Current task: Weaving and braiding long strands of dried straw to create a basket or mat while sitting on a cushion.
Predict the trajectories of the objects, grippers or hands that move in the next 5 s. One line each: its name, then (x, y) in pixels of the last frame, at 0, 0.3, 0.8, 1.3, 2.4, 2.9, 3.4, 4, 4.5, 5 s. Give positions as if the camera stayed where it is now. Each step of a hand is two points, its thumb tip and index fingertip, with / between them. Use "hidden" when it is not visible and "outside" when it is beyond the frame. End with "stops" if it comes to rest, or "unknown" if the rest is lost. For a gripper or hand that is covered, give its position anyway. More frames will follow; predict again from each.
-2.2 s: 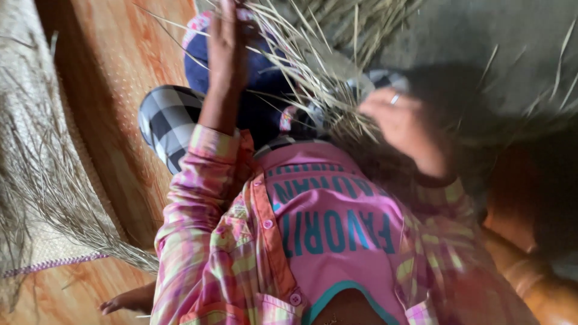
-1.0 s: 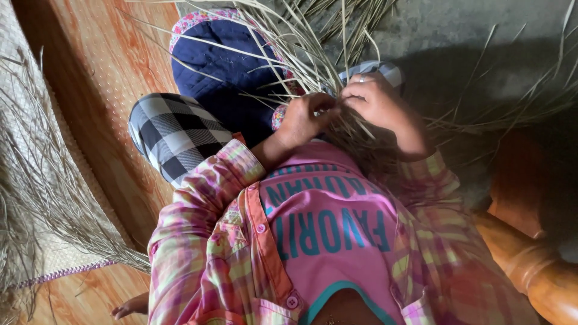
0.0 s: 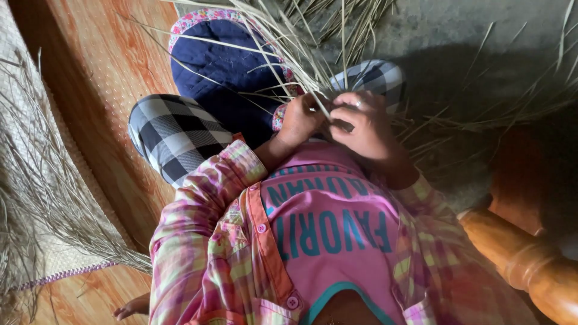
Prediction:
partly braided bundle of dried straw: (325, 97) (332, 97) (331, 101) (327, 99) (332, 102) (336, 99) (331, 99) (338, 101) (337, 105) (333, 93)
left hand: (329, 108)/(327, 105) (331, 109)/(331, 104) (331, 119)/(329, 112) (333, 112)/(332, 108) (334, 105)/(325, 115) (335, 111)/(327, 115) (328, 96)/(321, 110) (340, 111)/(335, 107) (339, 102)/(332, 100) (344, 106)/(341, 95)
right hand: (333, 126)/(333, 121) (341, 118)/(348, 115) (377, 95)/(376, 101) (338, 111)/(336, 104) (330, 152)/(338, 152) (347, 127)/(348, 122) (345, 114)/(345, 115) (344, 121)/(349, 111) (332, 143)/(331, 142) (340, 119)/(341, 118)

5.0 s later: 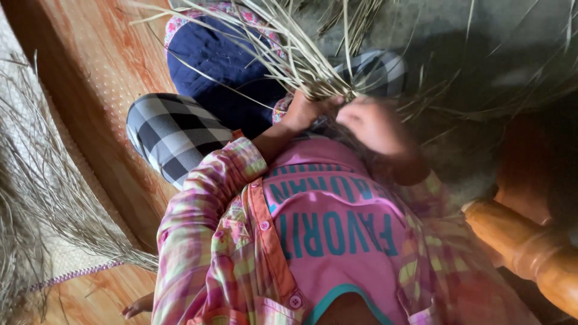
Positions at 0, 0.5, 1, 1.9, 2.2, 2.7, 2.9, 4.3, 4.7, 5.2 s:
partly braided bundle of dried straw: (332, 89) (329, 90) (342, 89) (335, 91) (335, 94) (331, 97) (330, 101) (347, 93) (345, 94) (336, 82)
left hand: (344, 103)/(340, 91) (346, 101)/(345, 89) (359, 97)/(353, 88) (349, 101)/(342, 92) (338, 114)/(315, 87) (324, 108)/(317, 102) (324, 111)/(322, 108) (331, 98)/(331, 96) (340, 104)/(331, 103) (334, 91)/(327, 95)
right hand: (340, 116)/(341, 116) (339, 86)/(341, 92) (244, 134)/(239, 138) (349, 101)/(347, 90) (346, 106)/(341, 95) (346, 109)/(339, 105) (342, 108)/(336, 105) (356, 91)/(357, 93) (351, 94)/(349, 92) (332, 83)/(337, 81)

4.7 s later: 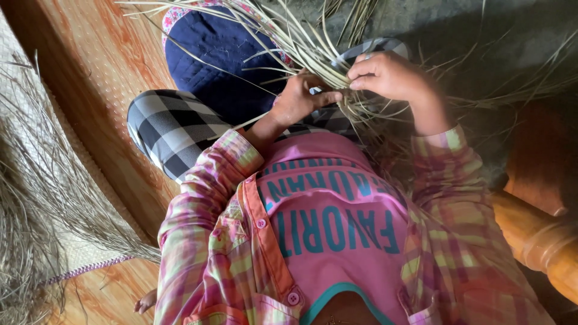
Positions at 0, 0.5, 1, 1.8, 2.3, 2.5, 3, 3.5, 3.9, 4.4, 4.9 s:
partly braided bundle of dried straw: (345, 86) (336, 74) (344, 68) (328, 80) (337, 78) (337, 76) (330, 75) (329, 80) (332, 82) (333, 84) (335, 76)
left hand: (340, 97)/(331, 96) (334, 83)/(327, 87) (340, 83)/(337, 81) (320, 89)/(320, 91) (326, 89)/(326, 89) (326, 88)/(324, 84) (330, 93)/(329, 86) (328, 89)/(330, 89) (325, 91)/(327, 82) (328, 91)/(323, 87) (333, 90)/(332, 84)
right hand: (351, 85)/(350, 83) (331, 75)/(336, 73) (342, 102)/(344, 99) (343, 91)/(339, 86) (331, 98)/(334, 97) (331, 103)/(332, 94) (332, 106)/(331, 100) (334, 103)/(338, 108) (337, 87)/(338, 83) (346, 98)/(351, 95) (346, 95)/(347, 90)

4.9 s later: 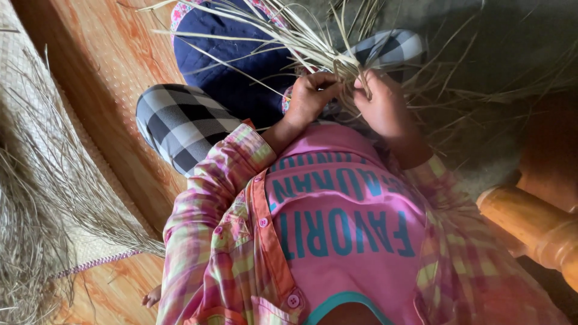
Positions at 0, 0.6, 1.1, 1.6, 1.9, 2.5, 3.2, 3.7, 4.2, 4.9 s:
partly braided bundle of dried straw: (347, 72) (348, 74) (340, 69) (340, 71) (345, 77) (353, 74) (343, 68) (351, 81) (361, 84) (361, 84)
left hand: (344, 86)/(343, 80) (350, 88)/(344, 84) (342, 85)/(328, 82) (342, 84)/(339, 82) (347, 90)/(340, 86) (352, 92)/(349, 86) (349, 91)/(348, 86) (350, 92)/(345, 86) (351, 96)/(347, 82) (352, 92)/(352, 81)
right hand: (357, 91)/(359, 86) (350, 99)/(354, 97) (352, 72)/(351, 67) (344, 89)/(352, 83) (346, 111)/(359, 111) (352, 100)/(359, 107) (350, 73)/(356, 79) (364, 102)/(372, 95) (371, 101)/(377, 101) (357, 102)/(362, 101)

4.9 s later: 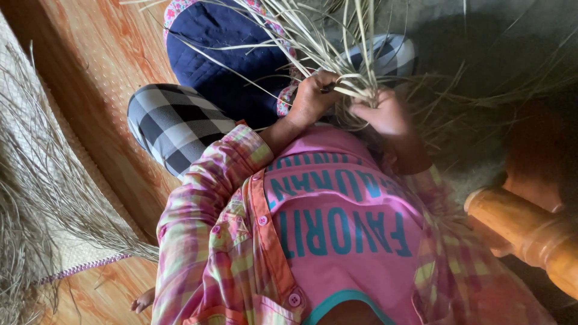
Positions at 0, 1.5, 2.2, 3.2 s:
left hand: (344, 94)/(345, 84) (352, 103)/(349, 95) (352, 104)/(348, 95) (356, 105)/(348, 102)
right hand: (350, 105)/(354, 104) (352, 112)/(369, 121) (356, 103)/(365, 101) (362, 89)/(373, 89)

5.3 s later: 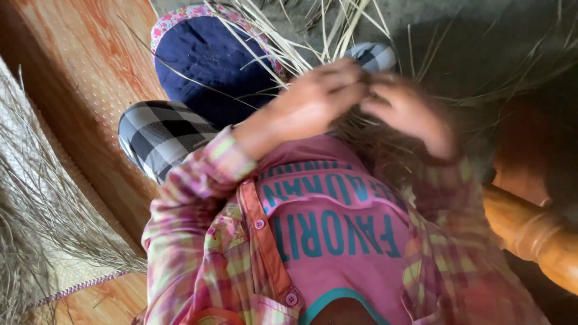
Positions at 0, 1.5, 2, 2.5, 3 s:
partly braided bundle of dried straw: (348, 90) (370, 85) (338, 68) (327, 76) (326, 77)
left hand: (348, 90)/(360, 93) (160, 5)/outside (312, 99)/(306, 67) (317, 90)/(310, 83) (326, 85)/(323, 74)
right hand: (364, 103)/(357, 87) (379, 106)/(374, 103) (349, 94)/(351, 100) (351, 80)/(346, 73) (342, 90)/(341, 75)

